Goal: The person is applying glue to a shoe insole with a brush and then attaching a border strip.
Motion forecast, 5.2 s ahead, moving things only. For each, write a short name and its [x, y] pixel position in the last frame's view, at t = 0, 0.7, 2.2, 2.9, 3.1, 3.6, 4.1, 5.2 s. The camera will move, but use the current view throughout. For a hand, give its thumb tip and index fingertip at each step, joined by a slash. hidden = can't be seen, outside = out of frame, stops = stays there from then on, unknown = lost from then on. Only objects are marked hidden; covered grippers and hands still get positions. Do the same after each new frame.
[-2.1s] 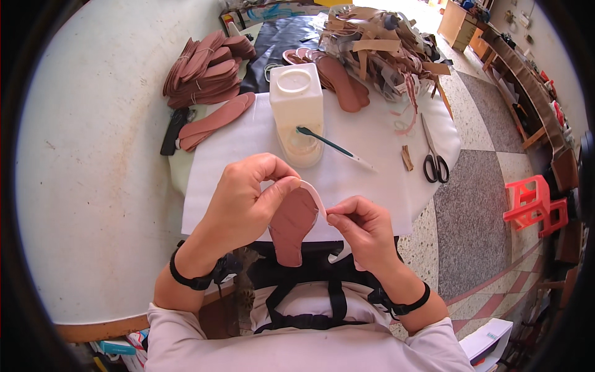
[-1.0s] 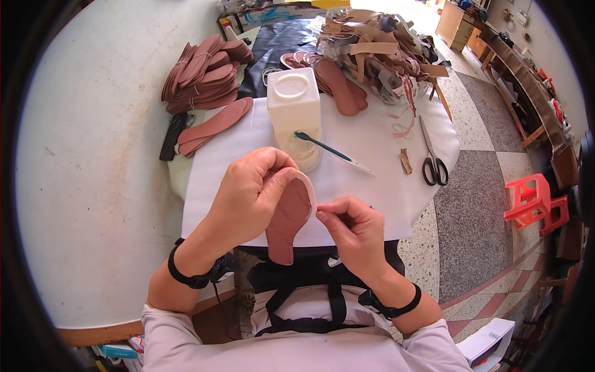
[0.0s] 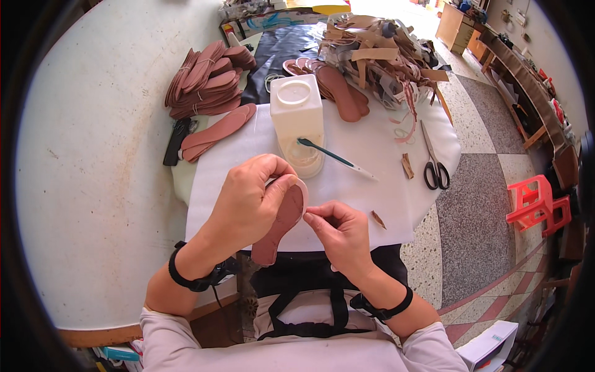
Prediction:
reddish-brown shoe insole: [282, 221] [284, 221] [293, 231] [295, 224] [295, 225] [299, 224] [299, 226] [309, 223]
pale pink border strip: [306, 194] [309, 194] [316, 205] [315, 206] [315, 206] [318, 204] [319, 205] [322, 196]
left hand: [287, 177]/[286, 178] [293, 178]/[292, 177] [307, 200]/[309, 192] [297, 191]/[298, 189] [296, 191]/[297, 189] [299, 184]/[297, 188] [297, 187]/[295, 189] [303, 180]/[304, 186]
right hand: [306, 215]/[306, 214] [309, 214]/[310, 212] [319, 219]/[320, 217] [329, 216]/[327, 214] [328, 220]/[327, 217] [331, 219]/[330, 217] [334, 222]/[332, 218] [330, 219]/[329, 217]

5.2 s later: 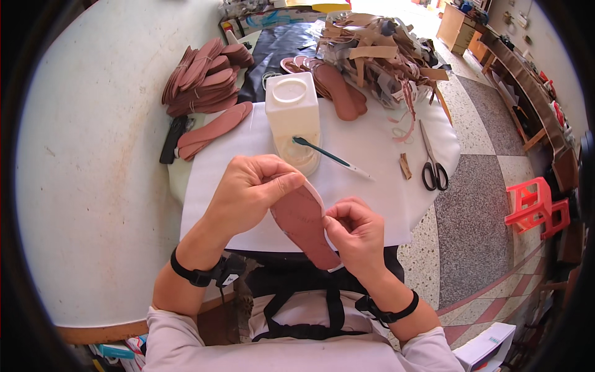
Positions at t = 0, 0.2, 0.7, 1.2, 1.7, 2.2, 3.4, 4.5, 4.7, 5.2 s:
reddish-brown shoe insole: [303, 223] [305, 222] [314, 236] [314, 235] [309, 236] [309, 235] [322, 243] [318, 241] [317, 239] [314, 237]
pale pink border strip: [317, 196] [314, 199] [324, 217] [322, 220] [317, 223] [317, 223] [332, 232] stops
left hand: [298, 180]/[299, 185] [299, 184]/[301, 173] [312, 215]/[310, 209] [307, 213]/[305, 206] [302, 212]/[298, 207] [302, 211]/[299, 206] [302, 230]/[301, 226] [297, 230]/[297, 229] [297, 229]/[297, 228] [291, 226]/[292, 223]
right hand: [325, 220]/[324, 218] [325, 219]/[325, 219] [325, 221]/[327, 218] [335, 224]/[337, 224] [331, 232]/[331, 228] [329, 232]/[330, 227] [354, 229]/[355, 227] [360, 225]/[359, 225] [364, 229]/[363, 228] [365, 230]/[367, 229]

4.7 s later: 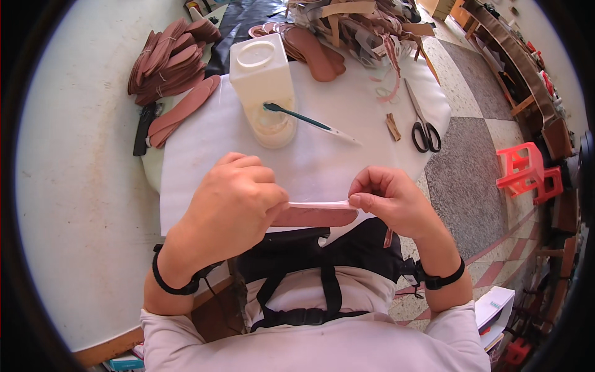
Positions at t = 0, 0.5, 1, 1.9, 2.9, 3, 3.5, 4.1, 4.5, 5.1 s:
reddish-brown shoe insole: [301, 217] [297, 214] [296, 215] [297, 214] [288, 208] [287, 208] [295, 204] [302, 199] [314, 196] [350, 191]
pale pink border strip: [319, 205] [317, 203] [320, 204] [324, 200] [316, 186] [315, 186] [320, 181] [328, 174] [341, 169] [369, 183]
left hand: [277, 208]/[277, 206] [269, 204]/[270, 201] [267, 203]/[267, 200] [269, 200]/[266, 197] [254, 198]/[253, 196] [253, 198]/[253, 196] [259, 197]/[260, 196] [280, 187]/[272, 190] [305, 183]/[302, 183] [354, 168]/[356, 164]
right hand: [353, 199]/[352, 199] [354, 201]/[356, 199] [361, 198]/[362, 197] [372, 194]/[372, 195] [361, 188]/[358, 188] [361, 188]/[357, 188] [364, 180]/[360, 180] [363, 176]/[361, 180] [368, 170]/[368, 174] [374, 170]/[370, 174]

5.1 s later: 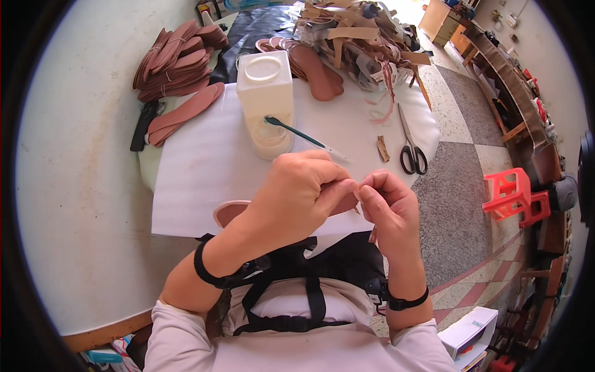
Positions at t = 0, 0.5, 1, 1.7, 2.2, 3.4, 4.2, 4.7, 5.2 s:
reddish-brown shoe insole: [340, 205] [317, 201] [300, 196] [299, 194] [306, 193] [315, 185] [309, 180] [286, 213] [277, 207]
pale pink border strip: [358, 198] [341, 194] [326, 190] [320, 185] [327, 180] [334, 172] [323, 167] [309, 192] [300, 191]
left hand: [346, 183]/[347, 181] [323, 178]/[324, 176] [306, 173]/[303, 171] [299, 168]/[298, 167] [305, 163]/[304, 166] [313, 161]/[310, 164] [327, 186]/[323, 162] [311, 169]/[300, 142] [294, 163]/[281, 135]
right hand: [363, 187]/[360, 191] [357, 194]/[349, 202] [343, 198]/[338, 209] [331, 205]/[321, 214] [328, 204]/[319, 210] [324, 197]/[326, 193] [324, 192]/[322, 188] [325, 194]/[321, 192] [316, 203]/[313, 203]

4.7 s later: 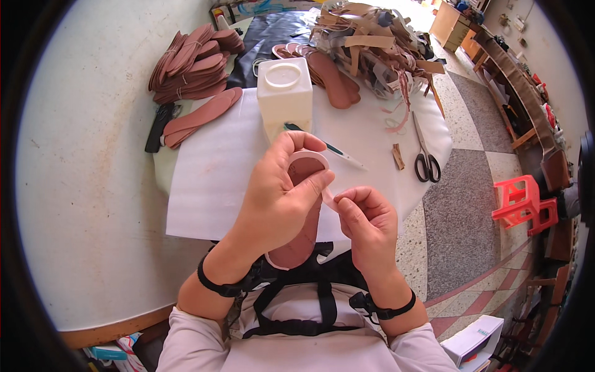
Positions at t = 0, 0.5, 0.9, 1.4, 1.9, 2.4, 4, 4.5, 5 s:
reddish-brown shoe insole: [305, 219] [296, 213] [296, 212] [298, 210] [301, 210] [304, 210] [304, 186] [310, 185] [321, 182]
pale pink border strip: [328, 198] [319, 197] [316, 194] [316, 194] [318, 195] [320, 197] [329, 205] [332, 207] [341, 189]
left hand: [330, 176]/[320, 149] [314, 170]/[301, 142] [312, 165]/[297, 138] [311, 162]/[294, 137] [312, 161]/[294, 137] [314, 162]/[297, 138] [328, 183]/[316, 170] [333, 185]/[322, 165] [338, 202]/[333, 187]
right hand: [343, 201]/[338, 198] [334, 209]/[330, 209] [326, 214]/[325, 214] [325, 217]/[323, 217] [325, 218]/[325, 219] [324, 218]/[325, 219] [339, 220]/[340, 216] [338, 220]/[338, 218] [339, 207]/[338, 207]

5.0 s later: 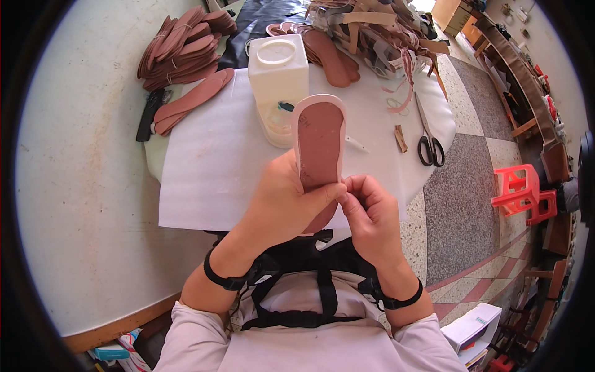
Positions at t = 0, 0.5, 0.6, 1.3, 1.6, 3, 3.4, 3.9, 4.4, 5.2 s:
reddish-brown shoe insole: [319, 166] [308, 165] [302, 163] [303, 171] [304, 179] [290, 178] [298, 175] [288, 188] [293, 175] [302, 203]
pale pink border strip: [341, 173] [330, 172] [327, 169] [325, 174] [324, 176] [313, 175] [321, 184] [309, 192] [315, 182] [327, 189]
left hand: [337, 188]/[332, 170] [333, 187]/[325, 160] [327, 183]/[318, 155] [329, 190]/[321, 166] [329, 191]/[326, 185] [318, 186]/[318, 187] [320, 175]/[318, 175] [307, 167]/[306, 168] [318, 162]/[312, 161] [331, 220]/[321, 213]
right hand: [339, 193]/[337, 192] [337, 197]/[334, 194] [335, 201]/[334, 198] [331, 207]/[332, 205] [330, 212]/[330, 210] [316, 214]/[319, 211] [323, 212]/[326, 211] [312, 218]/[319, 217] [316, 207]/[321, 207] [329, 169]/[333, 178]

